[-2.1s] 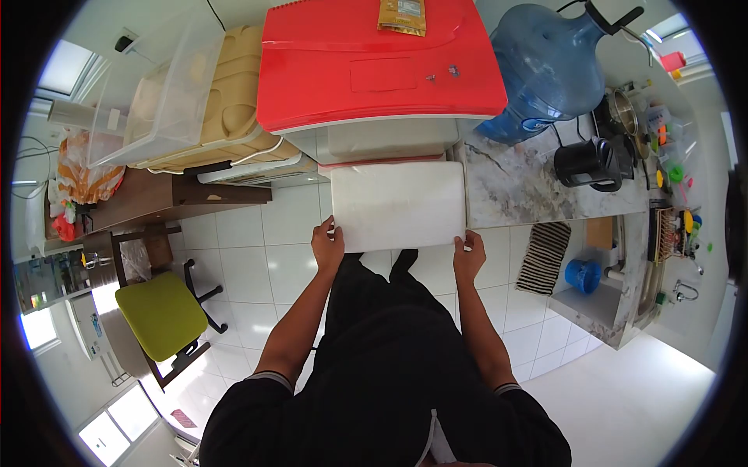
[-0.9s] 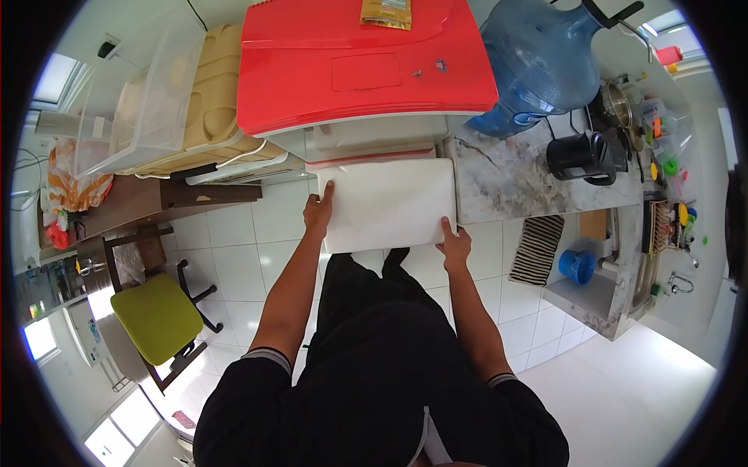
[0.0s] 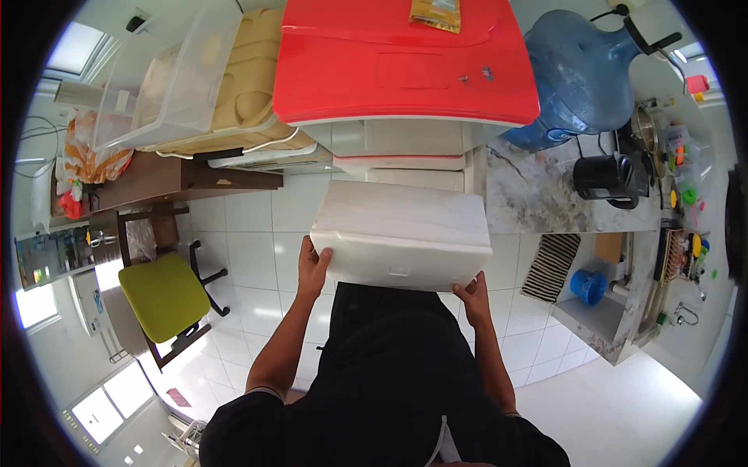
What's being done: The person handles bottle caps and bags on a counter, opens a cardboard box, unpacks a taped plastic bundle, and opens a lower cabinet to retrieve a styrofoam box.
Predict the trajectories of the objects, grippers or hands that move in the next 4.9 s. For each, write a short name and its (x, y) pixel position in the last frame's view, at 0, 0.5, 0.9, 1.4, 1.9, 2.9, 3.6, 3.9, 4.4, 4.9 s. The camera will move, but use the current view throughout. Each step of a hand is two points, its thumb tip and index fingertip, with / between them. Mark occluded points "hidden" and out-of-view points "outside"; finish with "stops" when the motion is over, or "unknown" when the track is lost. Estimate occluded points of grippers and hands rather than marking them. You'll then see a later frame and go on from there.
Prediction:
taped white styrofoam box: (402, 235) (414, 245) (440, 252) (453, 241) (564, 353) (517, 282) (466, 259) (470, 250) (428, 72) (410, 8)
left hand: (329, 247)/(324, 237) (335, 294)/(322, 262) (355, 317)/(336, 263) (346, 288)/(341, 236) (495, 414)/(558, 348) (391, 357)/(413, 257) (326, 309)/(318, 228) (319, 301)/(314, 212) (101, 151)/(177, 53) (176, 20)/outside
right hand: (454, 286)/(466, 271) (464, 302)/(471, 279) (485, 303)/(486, 289) (507, 335)/(517, 320) (582, 437)/(594, 407) (562, 392)/(584, 353) (525, 380)/(557, 334) (534, 382)/(569, 328) (703, 211)/(652, 138) (633, 3)/outside

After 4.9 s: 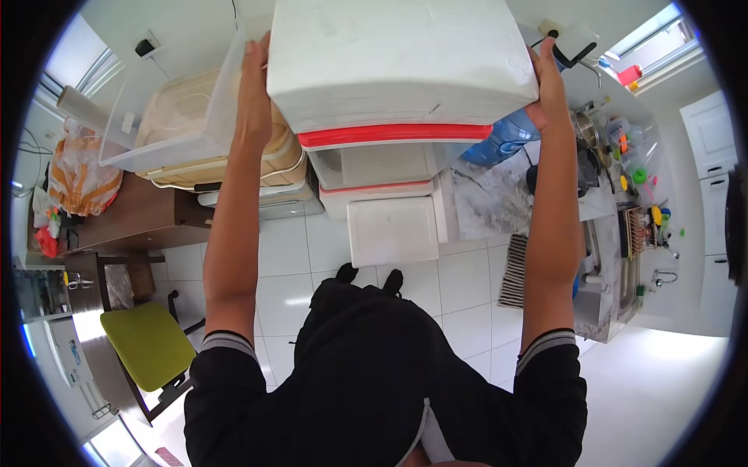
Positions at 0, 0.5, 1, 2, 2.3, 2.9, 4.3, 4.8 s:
taped white styrofoam box: (401, 61) (400, 90) stops
white styrofoam box with recessed lid: (393, 231) (393, 231) (409, 201) (396, 220) (392, 222) (407, 215) (392, 240) (394, 229)
left hand: (255, 43)/(277, 32) (327, 234)/(331, 234) (362, 240)/(348, 245) (309, 255)/(321, 266) (300, 257)/(309, 266) (341, 236)/(341, 245) (327, 251)/(336, 253) (342, 234)/(341, 243)
right hand: (548, 39)/(507, 41) (458, 249)/(452, 251) (428, 250)/(434, 245) (405, 271)/(413, 260) (398, 276)/(405, 264) (428, 254)/(436, 241) (427, 269)/(435, 259) (425, 256)/(436, 246)

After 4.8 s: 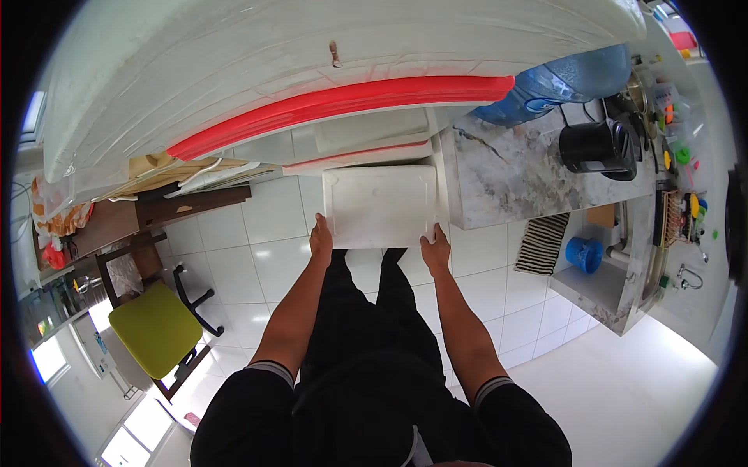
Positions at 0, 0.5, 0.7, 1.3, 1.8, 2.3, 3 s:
taped white styrofoam box: (327, 49) (327, 49) (327, 49) (327, 49) outside (465, 146) (393, 271)
left hand: (317, 213)/(323, 219) (327, 217)/(317, 212) (333, 219)/(325, 214) (254, 215)/(261, 198) unknown
right hand: (423, 237)/(438, 222) (421, 242)/(439, 237) (422, 235)/(440, 228) (425, 249)/(419, 237) unknown

